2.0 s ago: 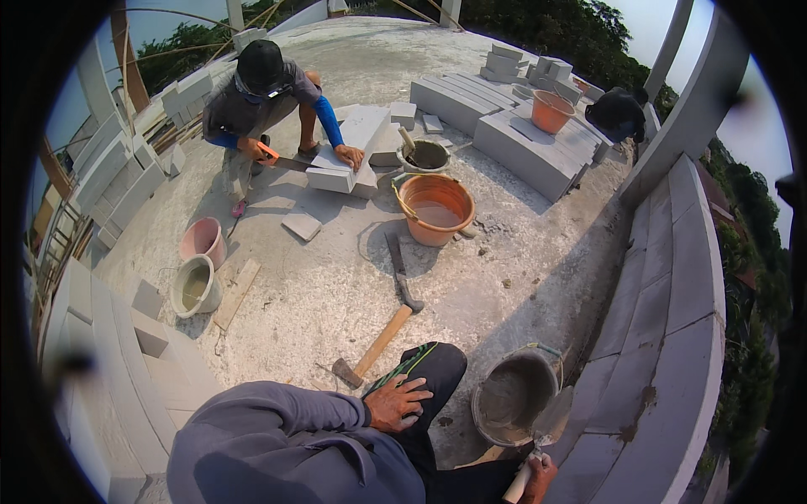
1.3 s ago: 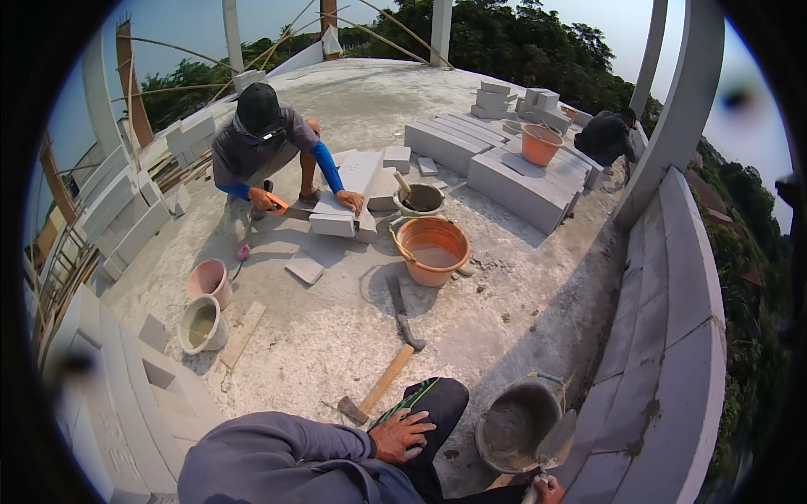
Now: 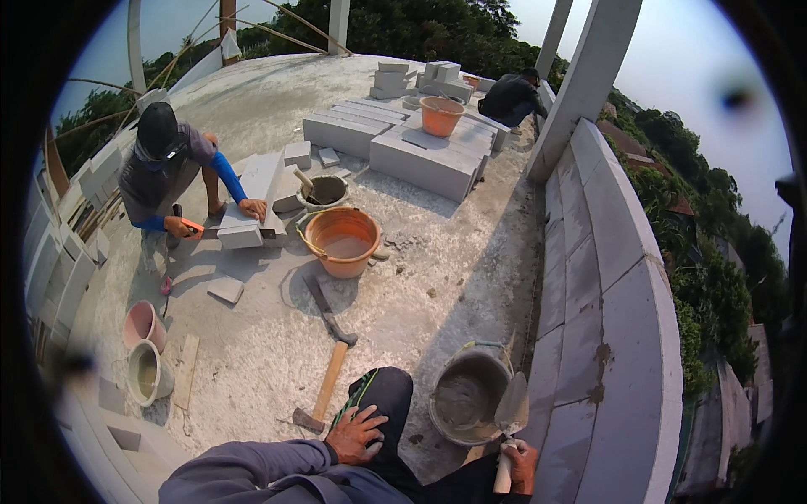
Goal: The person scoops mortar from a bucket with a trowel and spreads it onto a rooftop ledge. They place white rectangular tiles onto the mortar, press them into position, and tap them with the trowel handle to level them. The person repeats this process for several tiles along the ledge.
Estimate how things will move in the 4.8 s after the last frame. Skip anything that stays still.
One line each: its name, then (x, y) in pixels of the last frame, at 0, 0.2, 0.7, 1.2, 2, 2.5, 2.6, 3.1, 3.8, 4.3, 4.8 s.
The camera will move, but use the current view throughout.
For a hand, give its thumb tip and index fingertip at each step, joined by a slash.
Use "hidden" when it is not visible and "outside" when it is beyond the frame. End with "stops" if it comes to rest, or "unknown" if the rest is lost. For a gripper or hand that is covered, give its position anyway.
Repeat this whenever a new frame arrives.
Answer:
steel trowel with wooden handle: (508, 431) (508, 429) (507, 430) (506, 431) (504, 428) (506, 427) (506, 428) (507, 429) (505, 432) (511, 403) (503, 402)
right hand: (504, 447)/(504, 444) (504, 447)/(504, 443) (504, 446)/(503, 445) (509, 444)/(508, 443) (507, 440)/(506, 440) (505, 437)/(504, 435) (506, 438)/(505, 436) (511, 443)/(509, 442) (497, 445)/(500, 446) (511, 406)/(512, 408) (514, 403)/(514, 401)

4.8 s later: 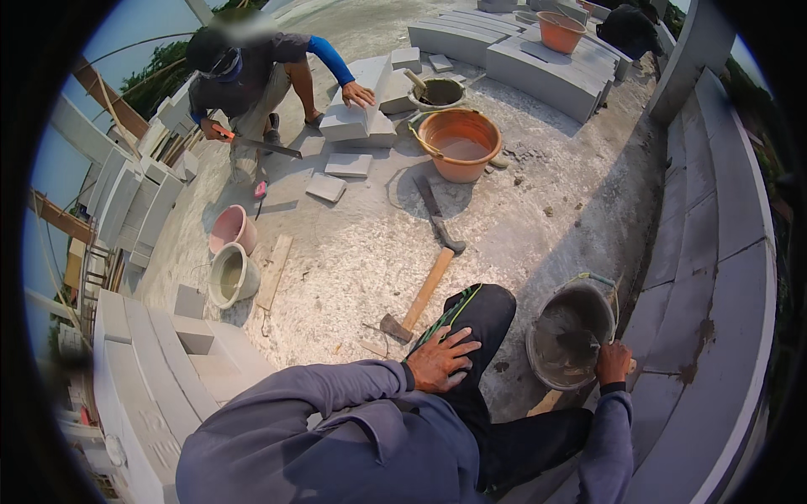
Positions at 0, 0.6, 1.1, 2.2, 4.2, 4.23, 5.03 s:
long white lightweight concrete block: (358, 96) (358, 96) (358, 96) (358, 96) hidden hidden outside
left hand: (464, 376)/(465, 368) (461, 374)/(463, 365) (441, 409)/(447, 400) (246, 279)/(246, 275) (774, 245)/(724, 404) (762, 321)/(704, 445) (538, 433)/(543, 375)
right hand: (605, 354)/(606, 352) (610, 355)/(617, 349) (555, 357)/(560, 357) (662, 420)/(666, 398) unknown

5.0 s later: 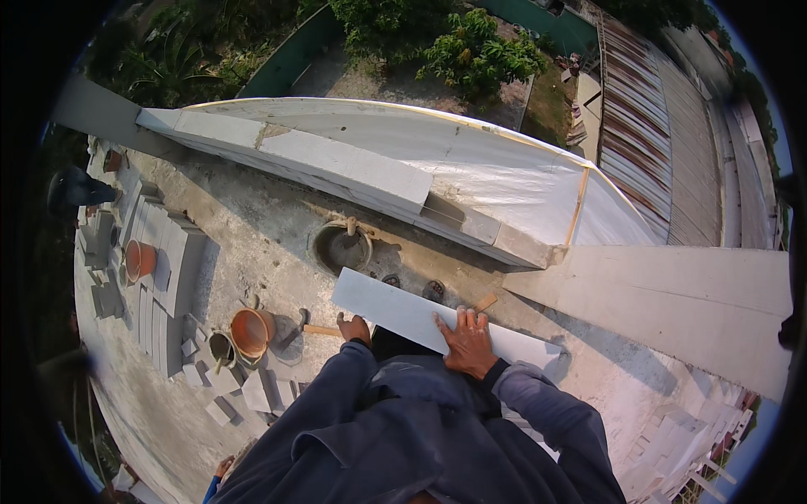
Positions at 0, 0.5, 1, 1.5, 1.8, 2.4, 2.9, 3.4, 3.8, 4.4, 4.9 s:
long white lightweight concrete block: (441, 325) (471, 316) (502, 221) (511, 204) (510, 211) (509, 217) (500, 222) (489, 229) (501, 232) (508, 228) (511, 220)
left hand: (363, 307)/(346, 303) (402, 327)/(421, 272) (456, 224)/(497, 167) (471, 203)/(503, 159) (477, 208)/(508, 167) (480, 211)/(511, 174) (471, 216)/(502, 179) (471, 223)/(495, 188) (471, 227)/(497, 193) (474, 231)/(499, 196) (481, 228)/(505, 193)
right hand: (449, 352)/(437, 313) (482, 345)/(462, 302) (547, 262)/(537, 204) (549, 235)/(539, 187) (549, 241)/(539, 194) (549, 244)/(540, 201) (534, 246)/(527, 206) (523, 249)/(515, 212) (528, 251)/(523, 214) (535, 251)/(527, 216) (540, 250)/(532, 212)

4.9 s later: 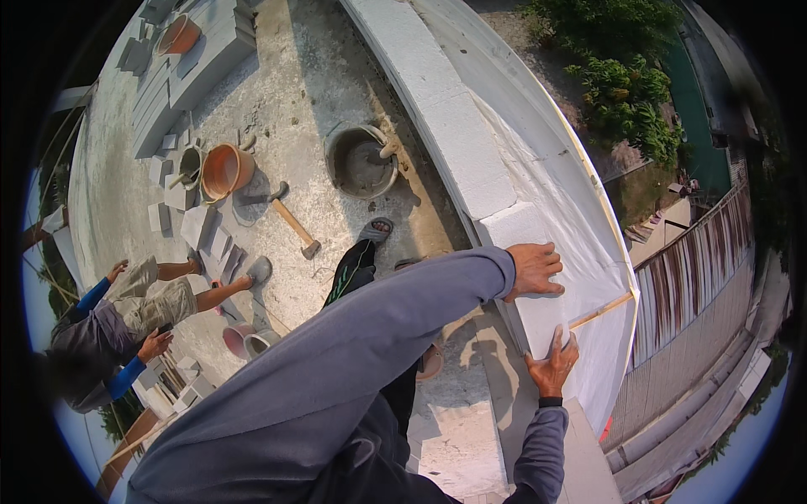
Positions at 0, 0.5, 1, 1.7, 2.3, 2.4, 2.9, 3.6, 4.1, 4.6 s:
long white lightweight concrete block: (536, 296) (538, 294) (533, 315) (539, 306) (534, 308) (534, 307) (523, 302) (529, 299) (524, 300) (525, 306)
left hand: (505, 295)/(560, 289) (504, 294)/(559, 288) (494, 280)/(553, 265) (505, 263)/(559, 257) (495, 260)/(548, 252) (494, 260)/(547, 254) (488, 257)/(541, 249) (517, 259)/(542, 242) (535, 269)/(543, 256) (519, 272)/(536, 256)
right hand: (530, 355)/(561, 324) (531, 356)/(564, 323) (517, 338)/(547, 307) (531, 322)/(557, 296) (522, 325)/(546, 300) (521, 324)/(545, 300) (511, 317)/(539, 295) (528, 386)/(525, 394) (543, 376)/(533, 378) (447, 369)/(449, 371)

